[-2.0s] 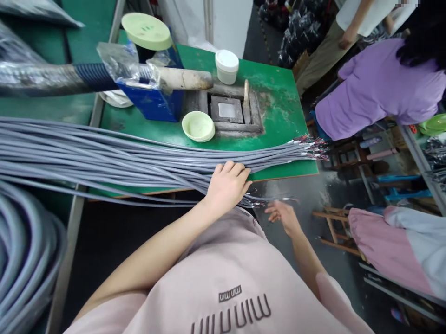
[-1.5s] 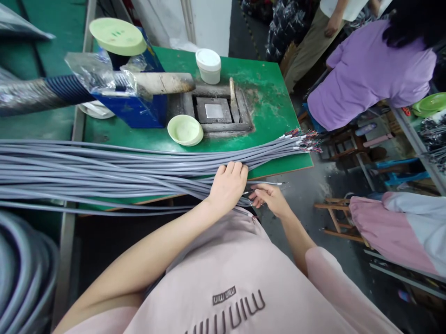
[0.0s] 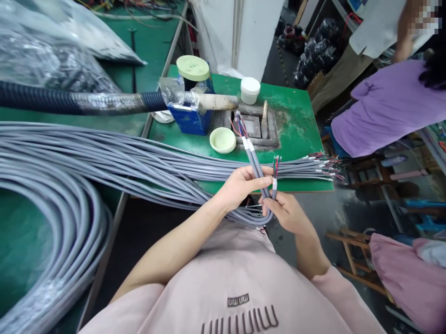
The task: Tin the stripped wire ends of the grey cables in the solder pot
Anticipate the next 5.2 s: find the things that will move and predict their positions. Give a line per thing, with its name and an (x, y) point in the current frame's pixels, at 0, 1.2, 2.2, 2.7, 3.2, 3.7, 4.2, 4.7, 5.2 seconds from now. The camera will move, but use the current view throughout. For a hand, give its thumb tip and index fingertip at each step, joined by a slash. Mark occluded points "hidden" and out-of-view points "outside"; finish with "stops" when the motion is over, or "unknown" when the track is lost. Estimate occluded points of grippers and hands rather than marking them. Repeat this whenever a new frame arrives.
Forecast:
grey cable with stripped end: (251, 147) (238, 159) (233, 165) (223, 167) (224, 167) (224, 168) (234, 166) stops
grey cable with stripped end: (245, 144) (231, 157) (226, 165) (215, 167) (217, 168) (216, 168) (227, 164) stops
left hand: (272, 182)/(274, 175) (271, 176)/(268, 178) (271, 181)/(270, 181) (263, 180)/(261, 176) (262, 179)/(261, 180) (262, 179)/(262, 179) (272, 180)/(268, 179) (270, 179)/(267, 181) (267, 177)/(266, 179)
right hand: (265, 199)/(264, 213) (272, 198)/(268, 198) (278, 183)/(277, 184) (275, 179)/(275, 184) (270, 183)/(270, 187) (270, 180)/(269, 185) (262, 187)/(263, 197) (270, 184)/(266, 191) (270, 182)/(266, 192)

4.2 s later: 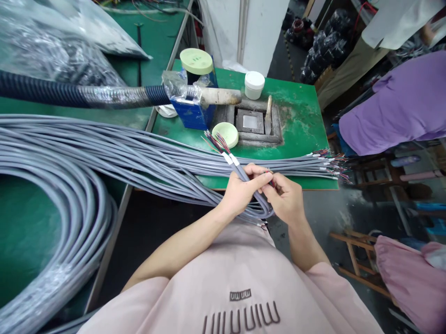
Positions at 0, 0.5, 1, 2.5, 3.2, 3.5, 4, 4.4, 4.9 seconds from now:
grey cable with stripped end: (275, 188) (273, 188) (272, 186) (271, 186) (281, 221) hidden hidden hidden hidden
grey cable with stripped end: (234, 161) (233, 158) (231, 159) (229, 161) (264, 178) (267, 185) (280, 192) (277, 187) (272, 188)
grey cable with stripped end: (227, 159) (227, 157) (225, 157) (223, 160) (258, 176) (261, 183) (242, 165) (238, 162) (231, 161)
left hand: (273, 175)/(269, 174) (271, 175)/(268, 176) (268, 172)/(267, 175) (267, 176)/(265, 175) (283, 204)/(282, 204) (285, 215)/(276, 214) (279, 188)/(280, 186) (278, 183)/(275, 188) (271, 175)/(272, 181)
right hand: (263, 183)/(264, 193) (271, 180)/(267, 187) (271, 178)/(267, 188) (270, 175)/(268, 186) (306, 193)/(301, 188) (267, 194)/(264, 191) (281, 198)/(278, 201) (278, 191)/(272, 199) (272, 192)/(269, 200)

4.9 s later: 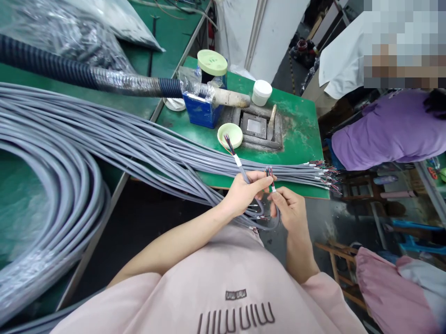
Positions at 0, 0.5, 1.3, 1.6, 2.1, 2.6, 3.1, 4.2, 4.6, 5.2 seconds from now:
grey cable with stripped end: (273, 190) (273, 191) (271, 191) (270, 190) (274, 190) (272, 188) (272, 189) (300, 210) hidden hidden
grey cable with stripped end: (238, 161) (238, 159) (235, 159) (234, 159) (232, 159) (230, 158) (232, 159) (237, 163) (266, 188) (258, 188)
left hand: (275, 178)/(274, 183) (274, 176)/(271, 183) (270, 174)/(265, 183) (269, 174)/(267, 181) (270, 175)/(267, 183) (266, 172)/(264, 179) (267, 173)/(265, 180) (269, 178)/(272, 179) (283, 221)/(279, 223) (264, 180)/(259, 188)
right hand: (273, 194)/(269, 202) (273, 193)/(268, 202) (270, 194)/(266, 202) (269, 193)/(266, 201) (274, 185)/(268, 195) (272, 185)/(266, 194) (273, 185)/(268, 194) (298, 209)/(298, 218) (269, 193)/(264, 191) (257, 190)/(254, 198)

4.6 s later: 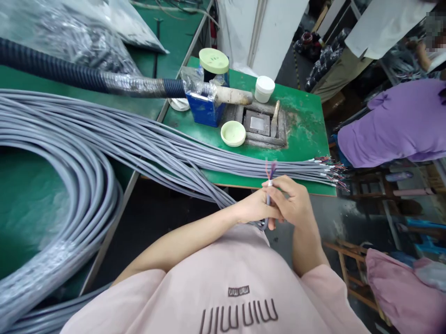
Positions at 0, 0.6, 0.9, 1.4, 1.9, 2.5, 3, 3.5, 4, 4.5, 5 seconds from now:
grey cable with stripped end: (270, 185) (262, 185) (261, 184) (260, 184) (261, 183) (260, 183) (260, 183) (260, 183) (261, 183) (263, 183) (265, 186)
left hand: (287, 218)/(283, 219) (267, 176)/(262, 184) (262, 173)/(261, 186) (261, 173)/(258, 186) (262, 172)/(257, 182) (256, 167)/(257, 176) (256, 166)/(255, 177) (256, 165)/(253, 172) (257, 166)/(252, 173) (257, 166)/(254, 173) (268, 189)/(269, 184)
right hand: (273, 189)/(268, 187) (260, 187)/(258, 195) (259, 189)/(258, 195) (259, 189)/(257, 195) (259, 188)/(257, 194) (260, 185)/(256, 193) (260, 185)/(256, 193) (263, 182)/(259, 191) (265, 180)/(260, 191) (266, 180)/(261, 190) (267, 181)/(265, 191)

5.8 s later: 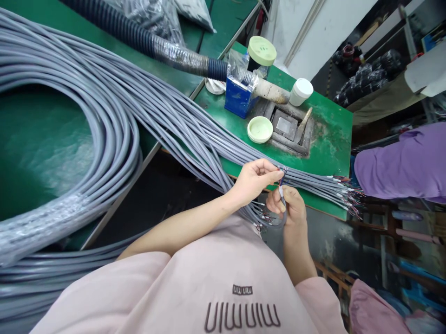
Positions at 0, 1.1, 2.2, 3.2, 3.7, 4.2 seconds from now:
grey cable with stripped end: (281, 192) (279, 192) (275, 187) (274, 189) (280, 188) (304, 230)
left hand: (287, 173)/(276, 176) (284, 171)/(271, 176) (279, 183)/(280, 180) (280, 179)/(274, 186) (285, 179)/(280, 179) (272, 170)/(271, 166)
right hand: (284, 190)/(275, 200) (282, 189)/(275, 200) (276, 186)/(270, 197) (274, 190)/(268, 198) (282, 194)/(276, 196) (311, 234)/(308, 241)

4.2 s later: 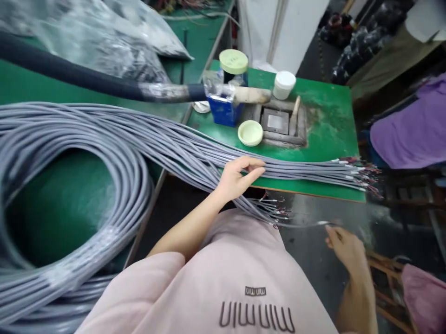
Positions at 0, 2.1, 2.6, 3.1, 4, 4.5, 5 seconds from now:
grey cable with stripped end: hidden (309, 179) (318, 170) (346, 193) (347, 196) (316, 200) (276, 205)
right hand: (330, 227)/(329, 235) (320, 182)/(309, 179) (336, 178)/(322, 172) (366, 191)/(356, 190) (358, 196)/(351, 192) unknown

